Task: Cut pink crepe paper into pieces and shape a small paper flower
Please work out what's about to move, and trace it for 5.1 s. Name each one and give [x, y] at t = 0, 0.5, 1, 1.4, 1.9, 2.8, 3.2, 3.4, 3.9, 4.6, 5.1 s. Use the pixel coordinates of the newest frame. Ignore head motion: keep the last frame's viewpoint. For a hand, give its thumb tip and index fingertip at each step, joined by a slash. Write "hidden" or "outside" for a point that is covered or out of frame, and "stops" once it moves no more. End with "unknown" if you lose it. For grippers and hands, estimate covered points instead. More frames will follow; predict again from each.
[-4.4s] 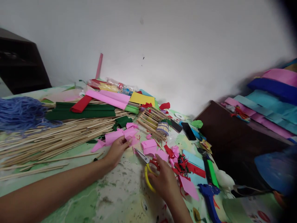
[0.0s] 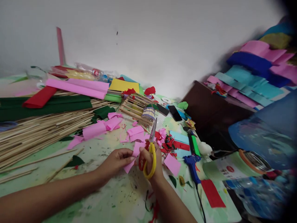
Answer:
yellow-handled scissors: [151, 149] [144, 148] [135, 154] [135, 155] [135, 156] [142, 147] [143, 150] [149, 147] [154, 144] [144, 164] [147, 155]
small pink crepe paper scrap: [134, 156] [132, 152] [120, 130] [124, 135] [125, 135] [127, 143] [130, 147] [133, 144] [135, 142] [138, 148] [130, 154]
left hand: [137, 158]/[137, 157] [133, 147]/[131, 149] [124, 132]/[122, 130] [127, 138]/[126, 136] [127, 137]/[126, 137] [127, 138]/[126, 137] [127, 141]/[126, 139] [125, 139]/[125, 136] [125, 139]/[124, 134] [131, 145]/[134, 143] [134, 155]/[132, 151]
right hand: [141, 145]/[146, 143] [134, 151]/[139, 143] [130, 158]/[136, 144] [129, 160]/[133, 148] [129, 160]/[134, 152] [132, 152]/[138, 145] [132, 156]/[138, 145] [139, 150]/[143, 142] [145, 146]/[149, 138] [141, 159]/[140, 147] [138, 153]/[143, 143]

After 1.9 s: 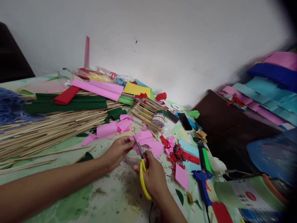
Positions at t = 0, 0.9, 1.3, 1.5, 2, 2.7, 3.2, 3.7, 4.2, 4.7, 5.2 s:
yellow-handled scissors: [142, 162] [151, 155] [152, 158] [158, 155] [163, 153] [152, 173] [155, 164] [152, 156] [146, 162] [145, 164] [145, 164]
small pink crepe paper scrap: [136, 140] [137, 148] [139, 153] [142, 150] [144, 148] [147, 155] [139, 160] [135, 156] [129, 140] [132, 145] [132, 145]
left hand: [137, 142]/[137, 142] [137, 143]/[136, 142] [136, 146]/[136, 144] [135, 144]/[135, 141] [134, 143]/[134, 138] [141, 151]/[143, 150] [142, 161]/[141, 157] [141, 155]/[138, 154] [134, 143]/[132, 140] [135, 148]/[135, 145] [135, 147]/[135, 145]
right hand: [136, 166]/[142, 159] [141, 158]/[146, 152] [141, 162]/[147, 151] [148, 158]/[153, 149] [154, 154]/[159, 145] [149, 167]/[150, 154] [147, 161]/[152, 151] [144, 158]/[150, 150] [140, 167]/[145, 150] [137, 169]/[143, 156] [137, 169]/[144, 159]

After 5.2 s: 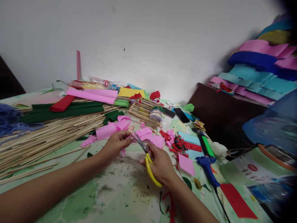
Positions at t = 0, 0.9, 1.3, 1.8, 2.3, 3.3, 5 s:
yellow-handled scissors: [148, 155] [151, 152] [152, 152] [149, 154] [151, 153] [156, 146] [149, 161]
small pink crepe paper scrap: [132, 137] [130, 137] [133, 142] [138, 145] [138, 146] [136, 144] hidden
pink crepe paper rectangle: [186, 164] [186, 164] [186, 164] [186, 164] [186, 164] [186, 164] [188, 136]
left hand: [135, 138]/[135, 138] [130, 135]/[133, 132] [134, 140]/[136, 132] [138, 145]/[137, 137] [139, 148]/[137, 138] [140, 146]/[137, 144] [187, 140]/[185, 142]
right hand: [140, 160]/[146, 151] [146, 155]/[148, 143] [141, 158]/[147, 144] [142, 158]/[144, 147] [145, 156]/[146, 145] [152, 149]/[155, 140] [150, 152]/[153, 146]

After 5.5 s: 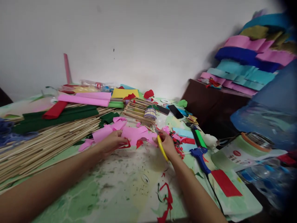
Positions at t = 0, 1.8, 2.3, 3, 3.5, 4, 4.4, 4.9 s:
yellow-handled scissors: [160, 141] hidden [157, 141] [156, 144] [148, 150] [143, 155] stops
pink crepe paper rectangle: [131, 135] hidden [149, 145] [143, 145] [131, 137] [121, 125] [127, 131] [127, 131]
left hand: [133, 141]/[130, 137] [146, 136]/[148, 139] [91, 143]/[92, 143] [130, 138]/[133, 136] [134, 140]/[134, 141] [126, 131]/[127, 124] [133, 139]/[132, 131] [133, 139]/[134, 133]

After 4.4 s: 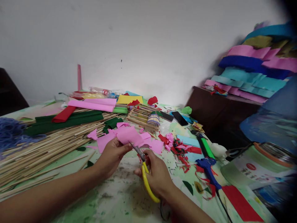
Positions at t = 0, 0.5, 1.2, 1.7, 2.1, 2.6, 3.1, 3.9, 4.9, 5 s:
yellow-handled scissors: [144, 164] [145, 164] [144, 163] [143, 164] [144, 164] [143, 165] [143, 165] [150, 155] [150, 159] [150, 160]
pink crepe paper rectangle: [129, 136] [129, 136] [127, 135] [127, 138] [128, 140] [129, 141] [129, 144] hidden [90, 127] [90, 127]
short pink crepe paper strip: hidden hidden hidden hidden hidden hidden hidden [124, 156] [137, 157] [137, 156]
left hand: [135, 144]/[135, 137] [136, 145]/[136, 138] [133, 142]/[134, 137] [132, 140]/[134, 134] [133, 142]/[136, 137] [130, 139]/[132, 134] [133, 142]/[133, 141] unknown
right hand: [135, 172]/[141, 159] [135, 171]/[142, 160] [138, 168]/[146, 168] [135, 170]/[142, 166] [135, 170]/[143, 166] [135, 170]/[143, 167] [137, 169]/[144, 169] [143, 158]/[147, 153] [138, 167]/[143, 154] [139, 166]/[143, 154]

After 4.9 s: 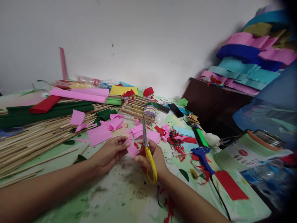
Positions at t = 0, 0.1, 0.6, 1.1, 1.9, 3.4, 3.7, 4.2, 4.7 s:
yellow-handled scissors: [147, 151] [147, 151] [150, 148] [143, 153] [141, 155] stops
short pink crepe paper strip: [132, 149] [133, 147] [134, 154] [126, 142] [124, 139] [125, 140] [124, 139] stops
left hand: [132, 144]/[129, 140] [131, 146]/[128, 139] [136, 155]/[136, 149] [130, 143]/[128, 147] [127, 140]/[128, 142] [127, 140]/[126, 144] [127, 140]/[126, 143] [126, 138]/[126, 142] [125, 137]/[126, 139]
right hand: [134, 159]/[140, 145] [135, 157]/[140, 146] [140, 154]/[142, 143] [136, 159]/[141, 145] [134, 160]/[141, 152] [137, 158]/[143, 155] [135, 159]/[143, 154] [135, 160]/[143, 155] [133, 163]/[141, 153]

